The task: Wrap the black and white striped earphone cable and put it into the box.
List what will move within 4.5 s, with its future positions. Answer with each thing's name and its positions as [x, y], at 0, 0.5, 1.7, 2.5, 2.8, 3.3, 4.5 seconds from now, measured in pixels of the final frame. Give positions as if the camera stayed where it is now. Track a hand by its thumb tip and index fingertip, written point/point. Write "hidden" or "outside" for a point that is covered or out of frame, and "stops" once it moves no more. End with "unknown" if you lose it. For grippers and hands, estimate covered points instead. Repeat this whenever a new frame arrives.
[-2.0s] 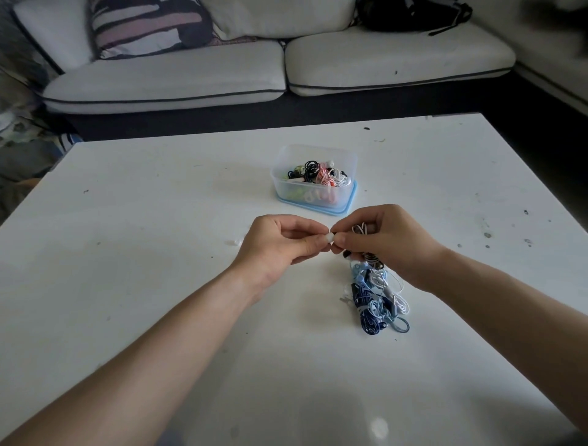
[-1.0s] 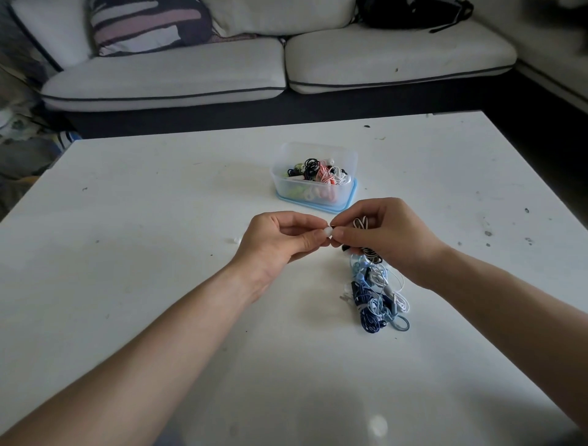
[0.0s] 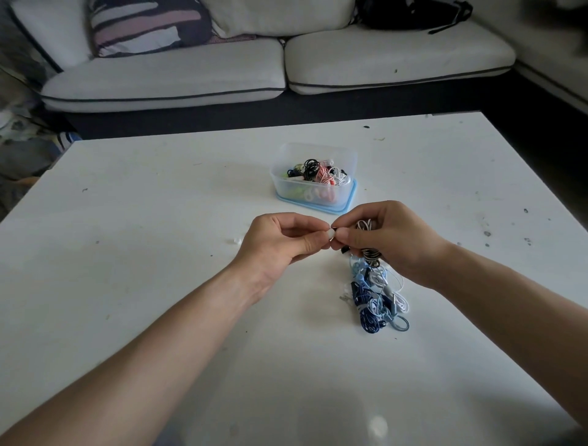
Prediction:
black and white striped earphones: [367, 248] [366, 254] [359, 251] [357, 259] [357, 266] [354, 268] [348, 259]
white silicone ear tip: [331, 234] [330, 236] [345, 226] hidden hidden hidden hidden
left hand: [331, 238]/[327, 228] [330, 237]/[326, 230] [325, 239]/[330, 227] [287, 216]/[293, 218] [261, 244]/[267, 243] [278, 256]/[283, 257] [310, 238]/[317, 225]
right hand: [336, 237]/[332, 236] [333, 239]/[329, 240] [342, 231]/[340, 227] [334, 234]/[331, 238] [336, 240]/[333, 246] [331, 242]/[328, 248] [330, 232]/[324, 236]

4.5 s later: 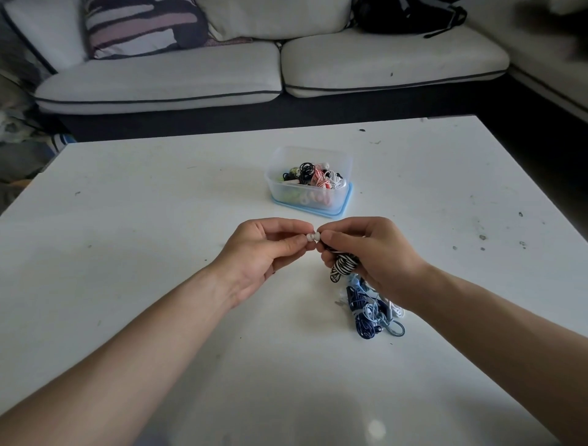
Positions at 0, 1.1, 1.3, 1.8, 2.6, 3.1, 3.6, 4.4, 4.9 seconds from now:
black and white striped earphones: [343, 264] [351, 264] [351, 264] [351, 265] [351, 265] [351, 266] [350, 265] [348, 240] [328, 157]
left hand: [305, 243]/[311, 230] [315, 245]/[315, 234] [314, 247]/[314, 235] [317, 245]/[316, 234] [317, 248]/[316, 236] [319, 245]/[317, 236] [318, 243]/[316, 235] [336, 253]/[337, 241] [315, 162]/[313, 150]
right hand: [325, 237]/[319, 241] [328, 242]/[319, 241] [326, 243]/[320, 241] [325, 242]/[319, 242] [322, 242]/[319, 245] [325, 243]/[320, 243] [327, 242]/[320, 243] [339, 213]/[334, 217] [326, 138]/[328, 136]

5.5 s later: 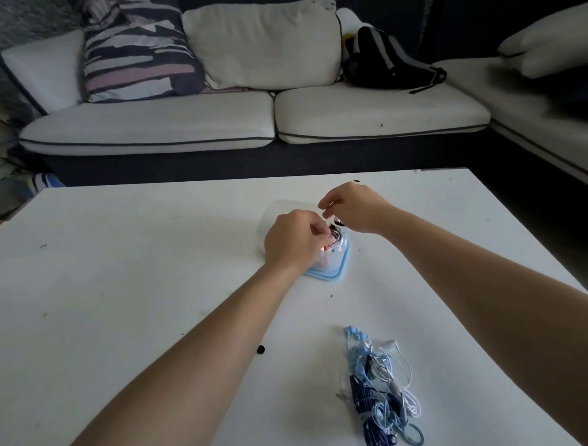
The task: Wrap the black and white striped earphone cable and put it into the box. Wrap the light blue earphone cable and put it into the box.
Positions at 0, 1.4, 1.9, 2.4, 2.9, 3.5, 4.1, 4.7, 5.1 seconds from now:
light blue earphones: [393, 410] [391, 395] [370, 377] [358, 365] [330, 376] [325, 353] [312, 375] [325, 382] [307, 395]
navy blue earphones: [370, 414] [375, 425] [338, 429] stops
white silicone ear tip: hidden hidden hidden hidden hidden hidden hidden [286, 318] [297, 325]
left hand: [329, 235]/[327, 234] [393, 412]/[346, 371] [324, 399]/[332, 376] [329, 378]/[348, 337] [317, 350]/[334, 340] [204, 330]/[223, 328] [213, 345]/[227, 344] [281, 320]/[287, 309] [292, 326]/[295, 316]
right hand: [341, 206]/[320, 209] [386, 388]/[394, 376] [387, 347]/[374, 350] [382, 329]/[364, 324] [324, 333]/[331, 326] [327, 312]/[314, 320] [305, 333]/[299, 331] [311, 331]/[309, 326] [311, 333]/[307, 332]

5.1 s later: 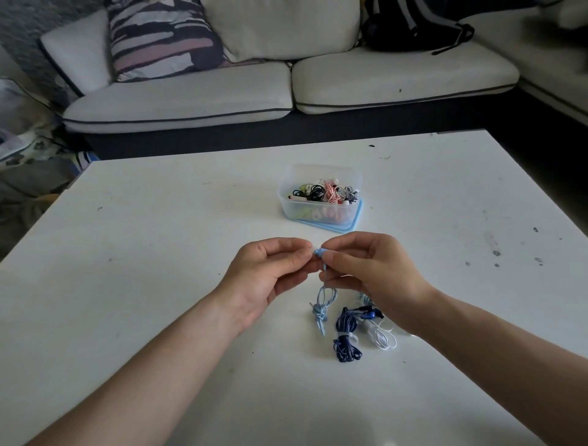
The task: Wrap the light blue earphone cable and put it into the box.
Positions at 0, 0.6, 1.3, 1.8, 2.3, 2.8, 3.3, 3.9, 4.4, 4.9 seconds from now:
light blue earphones: [322, 306] [332, 309] [339, 313] [337, 312] [334, 311] [334, 315] [336, 314] [335, 304] [336, 303] [331, 301]
white silicone ear tip: [313, 251] [314, 256] [317, 267] [319, 266] [319, 266] [320, 267] [320, 265] [319, 261] [321, 257] [319, 253]
left hand: [309, 251]/[311, 245] [313, 262]/[312, 253] [316, 272]/[316, 260] [318, 272]/[320, 260] [318, 271]/[318, 257] [320, 273]/[320, 259] [318, 272]/[318, 258] [320, 268]/[318, 256] [322, 263]/[321, 255] [313, 259]/[317, 248]
right hand: [325, 256]/[322, 258] [324, 260]/[321, 258] [326, 269]/[322, 263] [330, 269]/[322, 266] [330, 267]/[322, 264] [332, 271]/[324, 264] [330, 267]/[322, 264] [330, 264]/[323, 261] [331, 261]/[330, 256] [335, 257]/[329, 250]

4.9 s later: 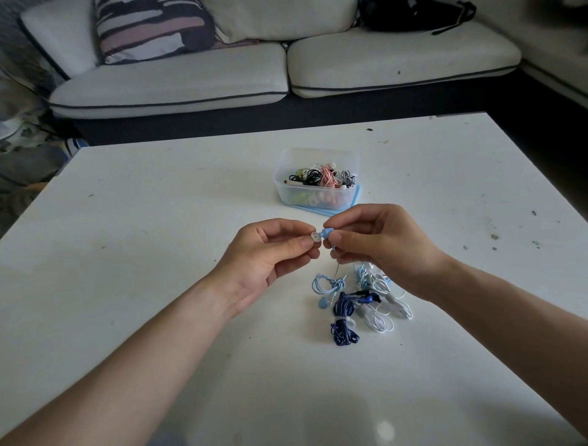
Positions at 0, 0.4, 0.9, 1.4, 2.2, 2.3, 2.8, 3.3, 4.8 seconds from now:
light blue earphones: [329, 285] [335, 286] [335, 293] stops
white silicone ear tip: [316, 236] [316, 242] [318, 248] [321, 249] [322, 245] [321, 245] [319, 245] [321, 244] [325, 247]
left hand: [310, 243]/[314, 232] [311, 247]/[316, 236] [317, 253]/[317, 242] [320, 253]/[322, 243] [318, 250]/[321, 241] [319, 249]/[320, 240] [315, 251]/[320, 240] [320, 248]/[321, 240] [323, 253]/[325, 242]
right hand: [333, 240]/[327, 233] [329, 244]/[327, 238] [331, 250]/[324, 244] [330, 252]/[326, 244] [330, 250]/[328, 242] [328, 250]/[328, 243] [331, 249]/[326, 241] [326, 247]/[329, 240] [333, 250]/[325, 251]

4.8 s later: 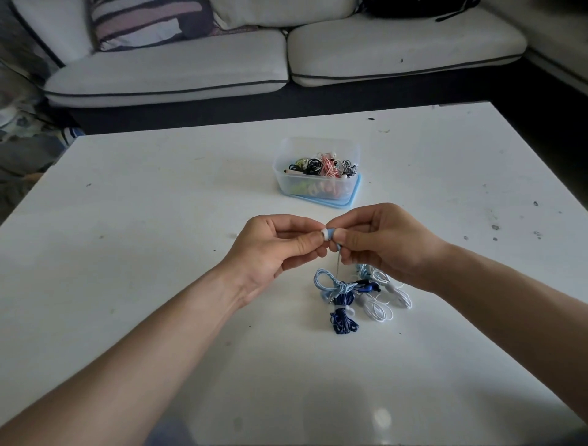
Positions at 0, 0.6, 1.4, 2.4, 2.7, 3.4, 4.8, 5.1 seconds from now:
light blue earphones: [334, 285] [328, 287] [330, 288] [337, 278] [342, 277] [338, 272] [349, 268] [349, 266]
white silicone ear tip: [325, 235] [324, 231] [323, 236] [345, 219] [350, 231] hidden hidden hidden
left hand: [323, 240]/[325, 230] [325, 234]/[321, 229] [320, 237]/[320, 232] [310, 294]/[325, 260] [333, 294]/[335, 265] [328, 255]/[319, 236] [246, 245]/[255, 246] [304, 232]/[308, 222]
right hand: [333, 239]/[325, 239] [329, 236]/[329, 232] [330, 241]/[325, 235] [345, 223]/[346, 225] [349, 237]/[346, 229] [346, 258]/[337, 243] [339, 238]/[337, 237] [343, 237]/[338, 232]

